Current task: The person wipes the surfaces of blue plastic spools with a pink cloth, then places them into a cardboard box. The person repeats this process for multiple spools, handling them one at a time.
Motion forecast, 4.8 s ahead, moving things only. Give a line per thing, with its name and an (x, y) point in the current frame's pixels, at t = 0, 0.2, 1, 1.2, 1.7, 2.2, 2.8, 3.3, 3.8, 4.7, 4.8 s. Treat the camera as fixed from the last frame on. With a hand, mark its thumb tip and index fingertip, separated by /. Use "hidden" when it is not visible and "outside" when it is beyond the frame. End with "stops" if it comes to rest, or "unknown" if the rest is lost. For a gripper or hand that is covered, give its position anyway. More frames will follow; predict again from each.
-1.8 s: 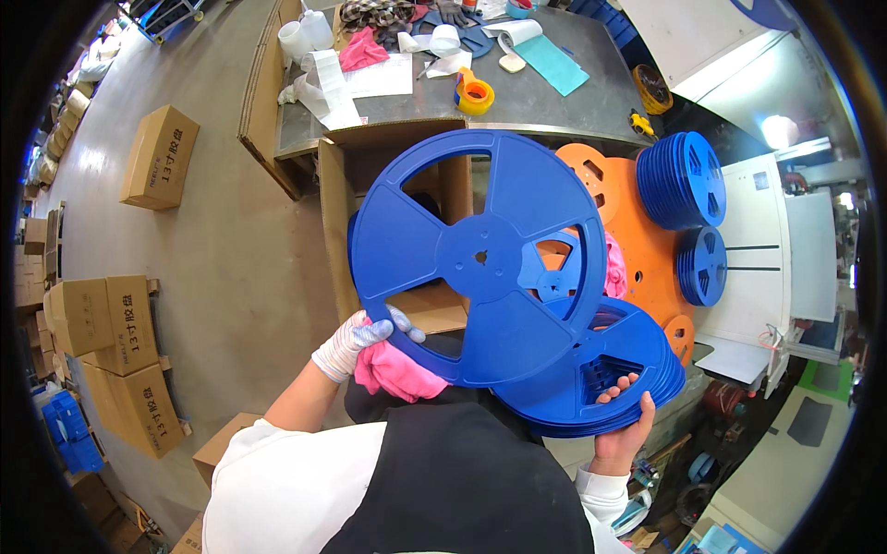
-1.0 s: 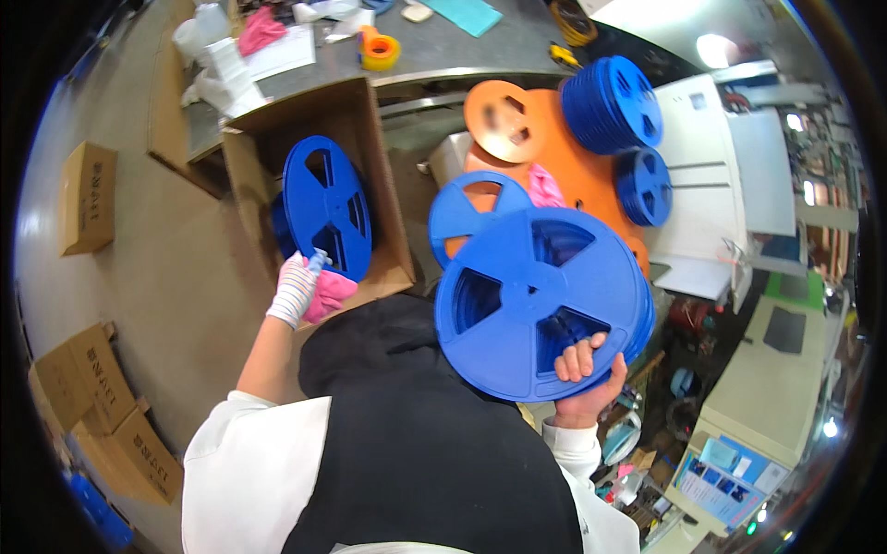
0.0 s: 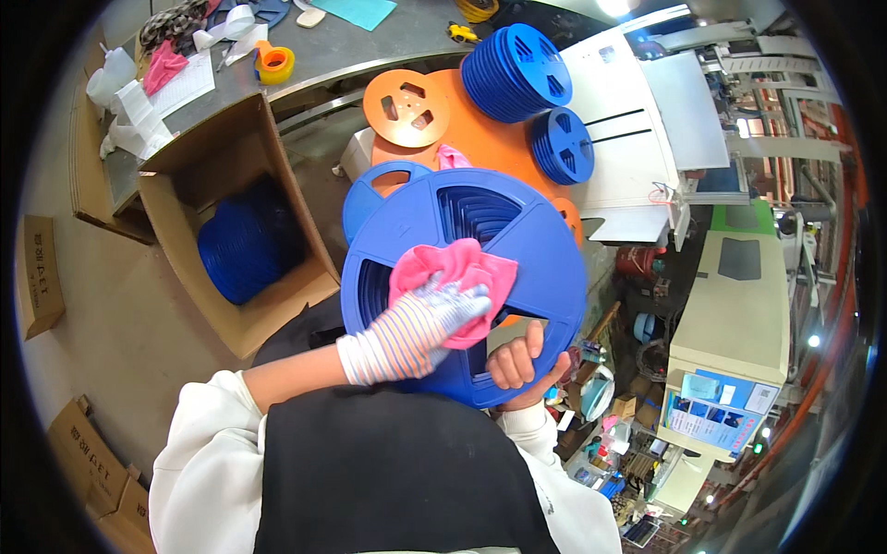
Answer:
pink cloth: (455, 281) (412, 238) (303, 286) (291, 288) (279, 349) (258, 347) (291, 277) (276, 223) (427, 248) (412, 297) (361, 257)
stack of blue spools: (466, 288) (474, 291) (465, 275) (463, 275) (490, 290) (482, 299) (484, 285) (503, 248) (450, 269) (456, 284) (455, 286)
blue plastic spool: (466, 288) (469, 286) (465, 261) (443, 260) (333, 214) (273, 228) (275, 210) hidden hidden hidden hidden
blue plastic spool: hidden hidden hidden hidden hidden hidden (470, 283) (507, 252) (450, 269) (454, 279) (457, 278)
left hand: (459, 318)/(474, 291) (426, 261)/(432, 252) (340, 321)/(374, 288) (335, 325)/(354, 298) (254, 300)/(270, 295) (231, 305)/(244, 299) (285, 257)/(266, 239) (253, 225)/(254, 196) (428, 282)/(445, 266) (390, 351)/(419, 338) (344, 265)/(348, 253)
right hand: (573, 353)/(537, 354) (572, 355)/(537, 358) (582, 315)/(555, 320) (572, 282)/(533, 273) (539, 296)/(524, 285) (541, 305)/(522, 300) (556, 323)/(533, 310) (603, 344)/(583, 334) (569, 338)/(541, 333) (562, 349)/(535, 343) (565, 341)/(538, 334)

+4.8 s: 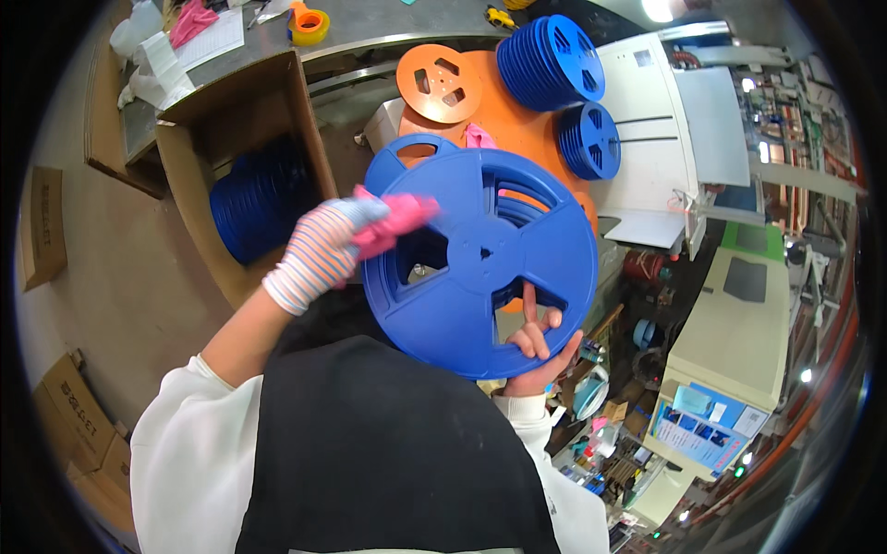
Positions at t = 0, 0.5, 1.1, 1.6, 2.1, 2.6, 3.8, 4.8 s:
pink cloth: (392, 220) (343, 238) (410, 327) (334, 248) (310, 237) (305, 312) (274, 257) hidden
stack of blue spools: (481, 263) (490, 241) (467, 277) (477, 265) (487, 250) (504, 267) (504, 263) (534, 223)
blue plastic spool: (484, 255) (494, 228) (468, 264) (480, 257) (472, 231) (369, 185) (262, 175) hidden
left hand: (373, 226)/(378, 214) (356, 273)/(393, 247) (397, 376)/(425, 357) (329, 277)/(350, 256) (344, 269)/(369, 251) (288, 265)/(305, 264) (258, 220)/(257, 220) (315, 120)/(331, 136)
right hand: (583, 332)/(558, 321) (598, 310)/(576, 295) (568, 319)/(545, 307) (578, 328)/(552, 323) (598, 281)/(560, 270) (569, 279)/(542, 275) (553, 279)/(532, 280) (533, 252)/(519, 258)

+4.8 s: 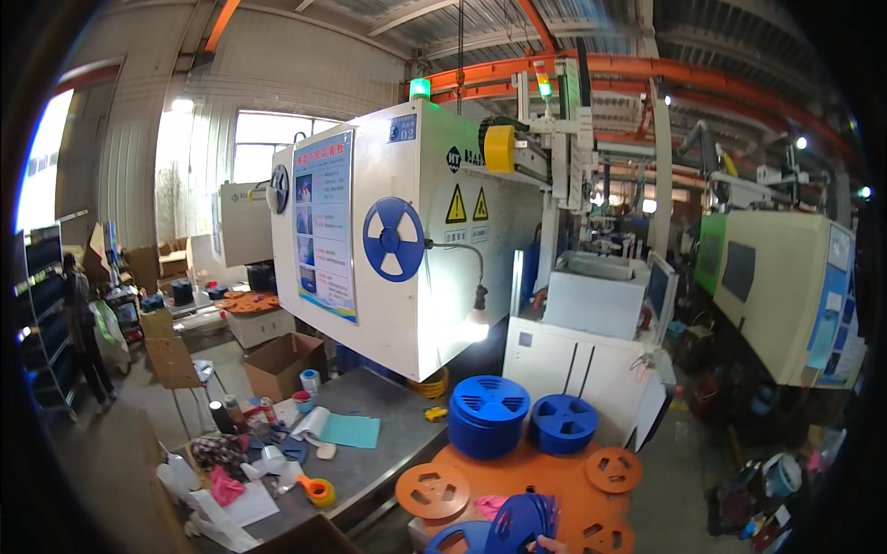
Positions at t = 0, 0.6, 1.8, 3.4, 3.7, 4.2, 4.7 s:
pink cloth: hidden outside (450, 546) outside outside outside outside
stack of blue spools: (524, 526) (524, 539) outside outside outside outside (539, 548)
blue plastic spool: hidden hidden outside outside outside (498, 550) outside
left hand: (363, 553)/outside outside outside/(484, 547) (464, 553)/(464, 549) outside outside outside
right hand: (539, 538)/(534, 547) (555, 535)/(545, 547) (599, 531)/(582, 553) (597, 538)/outside (598, 536)/outside (590, 518)/(560, 535) (581, 522)/(563, 534)

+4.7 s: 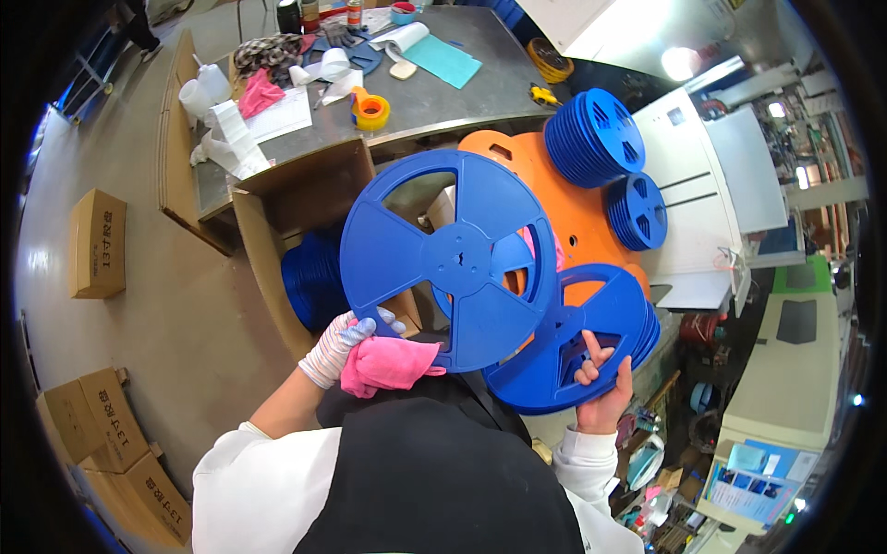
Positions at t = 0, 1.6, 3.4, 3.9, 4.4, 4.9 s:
pink cloth: (389, 364) (374, 312) (504, 355) (375, 312) (411, 373) (405, 365)
stack of blue spools: (575, 341) (563, 342) (524, 330) (538, 325) (590, 358) (589, 353)
blue plastic spool: hidden (551, 332) (519, 320) (539, 306) (495, 279) (479, 268)
left hand: (374, 322)/(388, 319) (374, 289)/(361, 279) (487, 398)/(515, 390) (420, 343)/(448, 310) (410, 327)/(422, 329) (394, 314)/(408, 316)
right hand: (631, 357)/(607, 351) (620, 366)/(596, 366) (623, 365)/(588, 379) (638, 363)/(606, 368) (629, 346)/(607, 352) (564, 352)/(564, 354)

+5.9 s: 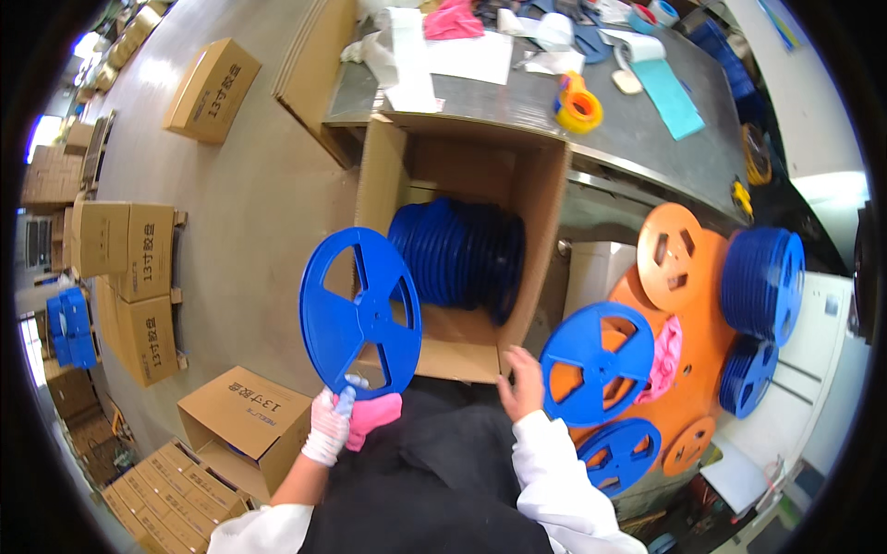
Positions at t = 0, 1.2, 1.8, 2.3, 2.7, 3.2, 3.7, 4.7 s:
pink cloth: (373, 417) (388, 350) (423, 322) (425, 316) (429, 313) (411, 343) (446, 339) (488, 417)
blue plastic spool: (364, 313) (368, 272) (403, 254) (405, 250) (405, 251) (411, 262) (408, 263) hidden
row of blue spools: (455, 258) (450, 230) (427, 210) (415, 217) (406, 221) (438, 241) outside outside
left hand: (350, 389)/(357, 385) (371, 357)/(372, 346) (415, 308)/(396, 291) (422, 294)/(405, 284) (421, 292)/(414, 290) (450, 321)/(428, 295) (443, 324)/(431, 306) (493, 411)/(492, 394)
right hand: (498, 378)/(507, 354) (412, 270)/(409, 261) (440, 249)/(441, 236) (446, 261)/(459, 234) (448, 268)/(458, 243) (469, 307)/(481, 277) (481, 329)/(493, 304) (552, 443)/(587, 437)

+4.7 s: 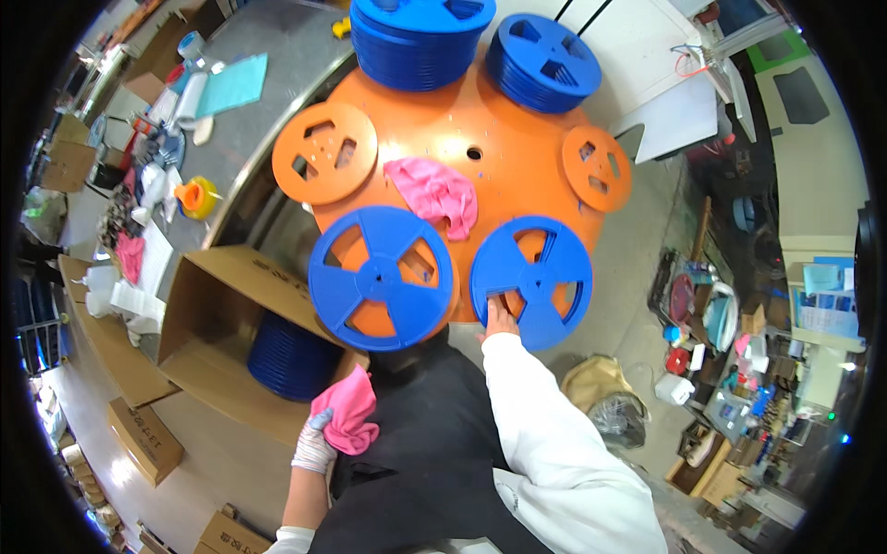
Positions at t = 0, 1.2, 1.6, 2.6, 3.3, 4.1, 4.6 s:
pink cloth: (348, 411) (180, 409) (322, 436) (324, 431) (246, 479) (277, 494) (274, 505)
stack of blue spools: (532, 283) (335, 372) (349, 436) (366, 434) (327, 402) (395, 370) (385, 362)
blue plastic spool: (532, 281) (333, 374) (342, 439) (358, 434) (313, 408) (228, 399) (223, 420)
left hand: (328, 411)/(340, 395) (171, 427)/(169, 396) (339, 464)/(348, 434) (343, 458)/(348, 437) (263, 490)/(241, 467) (245, 479)/(254, 461) (246, 490)/(255, 474)
right hand: (480, 335)/(493, 297) (510, 390)/(457, 423) (466, 414)/(417, 460) (464, 401)/(427, 446) (480, 429)/(424, 470) (386, 419)/(379, 376) (414, 382)/(399, 372)

